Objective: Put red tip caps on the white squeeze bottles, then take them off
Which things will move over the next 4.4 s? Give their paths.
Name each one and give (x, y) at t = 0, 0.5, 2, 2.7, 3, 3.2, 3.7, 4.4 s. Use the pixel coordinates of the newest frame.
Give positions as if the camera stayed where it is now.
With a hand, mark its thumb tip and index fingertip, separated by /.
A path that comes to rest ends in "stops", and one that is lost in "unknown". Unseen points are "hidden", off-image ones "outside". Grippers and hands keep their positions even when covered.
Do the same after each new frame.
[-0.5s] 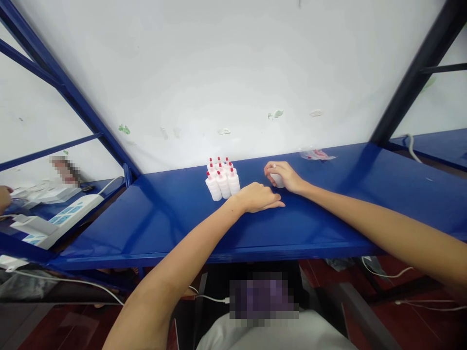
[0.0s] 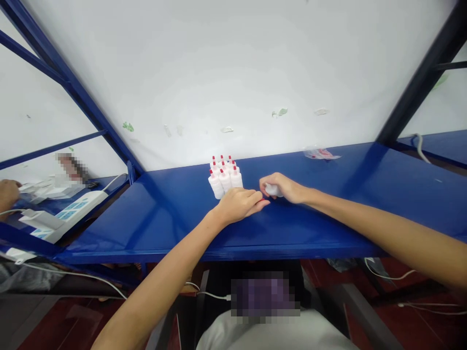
white nozzle lid: (270, 190) hidden hidden hidden (234, 203) stops
red tip cap: (263, 197) hidden hidden hidden (234, 194) hidden hidden hidden
left hand: (267, 204)/(255, 205) (245, 206)/(238, 210) (248, 209)/(235, 213) (246, 207)/(237, 211) (229, 186)/(216, 202) (236, 189)/(221, 203) (239, 189)/(228, 201) (254, 211)/(238, 210)
right hand: (263, 182)/(268, 198) (237, 205)/(255, 209) (240, 206)/(253, 214) (239, 207)/(248, 211) (246, 180)/(253, 198) (248, 177)/(256, 194) (246, 181)/(253, 192) (245, 208)/(238, 204)

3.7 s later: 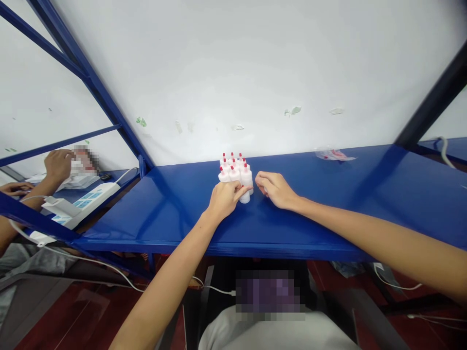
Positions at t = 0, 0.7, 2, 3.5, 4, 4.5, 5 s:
white nozzle lid: hidden hidden hidden (266, 179) (260, 203) hidden hidden
left hand: (249, 186)/(237, 198) (265, 209)/(248, 206) (242, 175)/(229, 192) (246, 178)/(235, 193) (265, 209)/(243, 207) (268, 213)/(246, 209) (270, 216)/(249, 210)
right hand: (257, 178)/(263, 190) (255, 205)/(248, 200) (262, 179)/(254, 173) (259, 172)/(261, 180) (254, 196)/(265, 213) (253, 203)/(254, 206) (251, 208)/(251, 207)

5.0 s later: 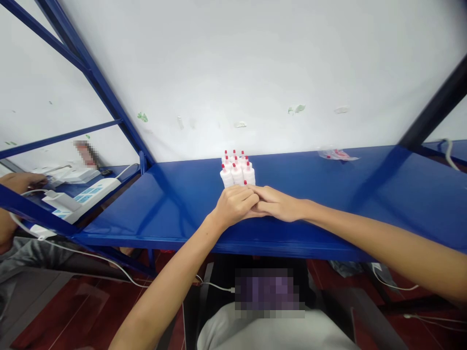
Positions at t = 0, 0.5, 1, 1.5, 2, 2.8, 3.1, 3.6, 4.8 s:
white nozzle lid: hidden hidden hidden hidden hidden (268, 173) (269, 177) (266, 196) hidden
left hand: (271, 214)/(250, 208) (272, 213)/(251, 206) (271, 212)/(249, 208) (262, 201)/(250, 208) (256, 191)/(239, 197) (246, 166)/(230, 173) (252, 177)/(232, 181) (265, 157)/(250, 180) (291, 203)/(257, 193)
right hand: (252, 205)/(252, 205) (250, 205)/(248, 202) (256, 206)/(244, 195) (254, 209)/(244, 197) (257, 191)/(250, 182) (265, 163)/(257, 168) (264, 163)/(259, 174) (260, 177)/(262, 205) (257, 194)/(267, 209)

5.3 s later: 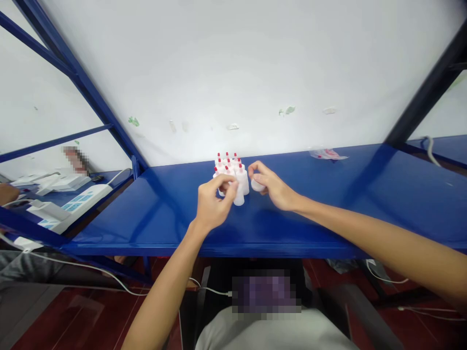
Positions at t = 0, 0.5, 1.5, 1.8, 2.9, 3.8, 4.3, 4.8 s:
white nozzle lid: (239, 202) (239, 202) (239, 202) (235, 215) hidden hidden hidden hidden
white nozzle lid: (239, 198) (239, 198) (239, 198) (234, 211) hidden hidden hidden hidden
white nozzle lid: (239, 193) (239, 193) (239, 193) (233, 205) hidden hidden hidden (230, 210)
white nozzle lid: (258, 184) (235, 189) (236, 192) (232, 196) hidden (229, 204) (230, 204) (241, 192)
left hand: (237, 184)/(238, 188) (231, 205)/(226, 225) (224, 209)/(227, 209) (226, 200)/(223, 182) (239, 208)/(242, 211) (235, 204)/(237, 206) (239, 203)/(236, 209) (244, 209)/(239, 198)
right hand: (253, 176)/(252, 182) (237, 169)/(235, 172) (237, 198)/(235, 187) (234, 205)/(229, 193) (237, 202)/(252, 208) (264, 178)/(269, 183) (264, 175)/(268, 181) (248, 187)/(254, 193)

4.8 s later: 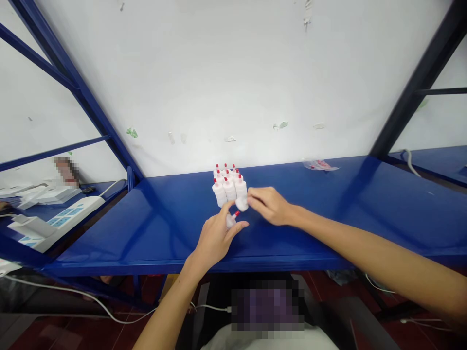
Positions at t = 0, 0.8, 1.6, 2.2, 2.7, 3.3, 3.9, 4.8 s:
white nozzle lid: (231, 221) (231, 221) (232, 220) (234, 217) (274, 172) (275, 180) stops
white nozzle lid: (242, 203) (274, 183) stops
red tip cap: (238, 213) (238, 210) (253, 201) (263, 194) stops
red tip cap: hidden hidden hidden hidden hidden (239, 215) (238, 216) (266, 189)
left hand: (244, 220)/(240, 209) (239, 220)/(238, 224) (240, 220)/(241, 214) (245, 222)/(242, 216) (238, 218)/(233, 238) (236, 225)/(237, 225) (239, 225)/(235, 229) (240, 224)/(233, 232)
right hand: (249, 197)/(254, 204) (235, 217)/(245, 220) (262, 191)/(268, 195) (241, 212)/(248, 218) (278, 171)/(280, 177) (247, 210)/(248, 211) (240, 224)/(242, 220) (269, 187)/(263, 186)

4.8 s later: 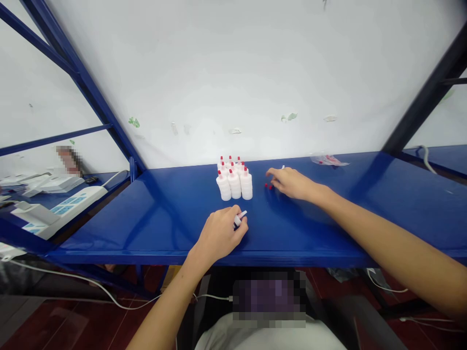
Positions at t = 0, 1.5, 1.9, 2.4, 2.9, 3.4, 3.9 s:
white nozzle lid: (239, 220) (283, 161) (282, 170) stops
red tip cap: hidden (240, 214) (239, 213) (244, 207) (254, 195) (263, 186) (270, 178)
right hand: (274, 181)/(268, 180) (289, 158)/(288, 163) (280, 162)/(281, 168) (246, 211)/(247, 212) (244, 219)/(246, 216) (249, 206)/(255, 206) (275, 178)/(270, 180)

